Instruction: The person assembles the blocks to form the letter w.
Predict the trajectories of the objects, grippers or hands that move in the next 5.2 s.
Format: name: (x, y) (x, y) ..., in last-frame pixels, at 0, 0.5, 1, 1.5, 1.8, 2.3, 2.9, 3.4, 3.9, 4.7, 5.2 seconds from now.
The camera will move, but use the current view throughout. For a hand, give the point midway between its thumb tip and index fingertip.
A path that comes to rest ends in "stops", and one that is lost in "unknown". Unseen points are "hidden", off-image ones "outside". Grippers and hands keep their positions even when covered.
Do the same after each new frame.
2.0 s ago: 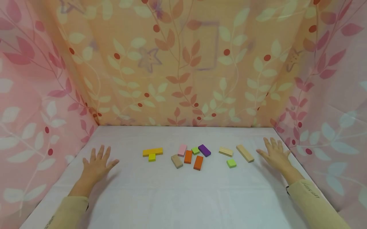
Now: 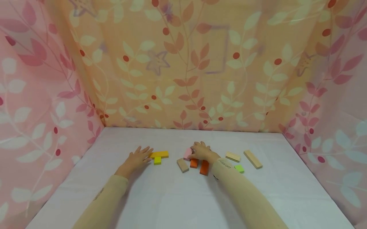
long yellow block: (159, 155) (159, 154) (159, 154) (159, 154) (158, 154) (154, 155) (153, 155) (153, 155) (146, 159) (161, 180) (171, 184)
pink block: (188, 153) (186, 153) (186, 152) (185, 150) (180, 151) (169, 164) (171, 164) (170, 164) (171, 161) stops
left hand: (150, 156) (152, 157) (151, 158) (150, 158) (149, 159) (145, 162) (146, 162) (145, 163) (138, 164) (153, 178) (164, 178)
right hand: (188, 154) (185, 154) (185, 151) (185, 148) (179, 149) (168, 162) (173, 163) (169, 162) stops

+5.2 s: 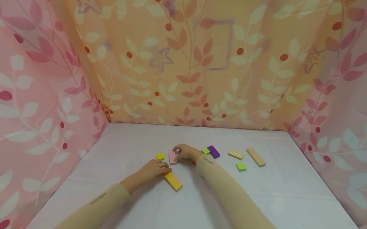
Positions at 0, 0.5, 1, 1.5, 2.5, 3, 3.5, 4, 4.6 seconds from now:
long yellow block: (172, 180) (174, 180) (176, 176) (176, 174) stops
small yellow square block: (160, 156) (160, 156) (160, 156) (160, 156) (160, 156) (160, 156) (160, 157) (169, 149) (187, 158)
left hand: (166, 174) (170, 186) (172, 184) (169, 181) (173, 182) (170, 182) (169, 183) (170, 172) (175, 166)
right hand: (171, 157) (171, 157) (171, 157) (170, 157) (170, 157) (166, 153) (160, 157) (170, 151) (188, 160)

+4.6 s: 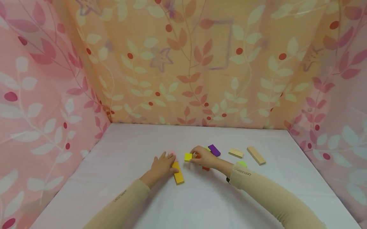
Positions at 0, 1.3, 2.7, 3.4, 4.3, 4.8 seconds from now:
small yellow square block: (188, 157) (191, 183) (188, 182) stops
right hand: (189, 159) (190, 184) (187, 182) (187, 182) (186, 180) (193, 164)

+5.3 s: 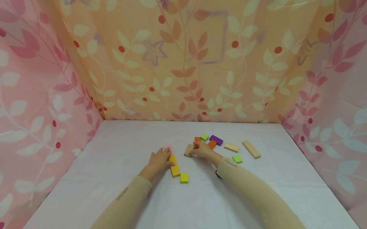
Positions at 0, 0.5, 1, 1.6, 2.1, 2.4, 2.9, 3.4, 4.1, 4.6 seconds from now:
short plain wooden block: (189, 150) (188, 152) (191, 165) (191, 166) stops
orange block: (197, 141) (197, 141) (197, 141) (197, 141) (197, 141) (197, 141) (197, 141) (200, 143) (198, 142) (197, 149)
left hand: (172, 159) (172, 159) (171, 159) (171, 159) (172, 160) (173, 159) (187, 171) (189, 179) (188, 178) unknown
right hand: (190, 148) (188, 152) (191, 161) (190, 166) (192, 166) (192, 166) (200, 148) (198, 140) (198, 142) (198, 146)

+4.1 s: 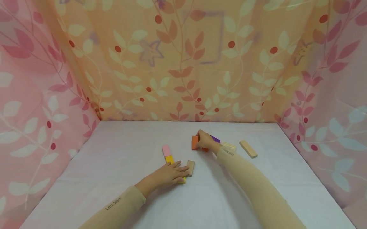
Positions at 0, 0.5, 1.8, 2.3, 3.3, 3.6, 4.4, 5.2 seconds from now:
orange block: (195, 142) (194, 149) (193, 155) stops
small green square block: (201, 137) (201, 137) (201, 137) (201, 137) (201, 137) (201, 137) (201, 137) (202, 145)
right hand: (195, 142) (195, 146) (192, 154) (192, 155) (191, 154) (197, 149) (200, 136) (201, 147)

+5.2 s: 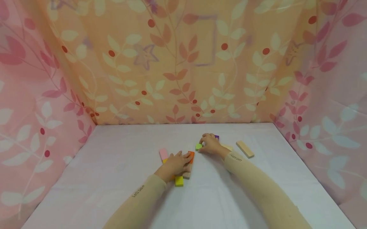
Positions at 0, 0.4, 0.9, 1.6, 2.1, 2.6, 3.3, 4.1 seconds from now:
orange block: hidden hidden hidden (211, 145) (211, 144) (211, 145) (209, 145) (207, 155)
right hand: (198, 149) (198, 150) (197, 152) (210, 143) (213, 144) (212, 143) (211, 147) (207, 149)

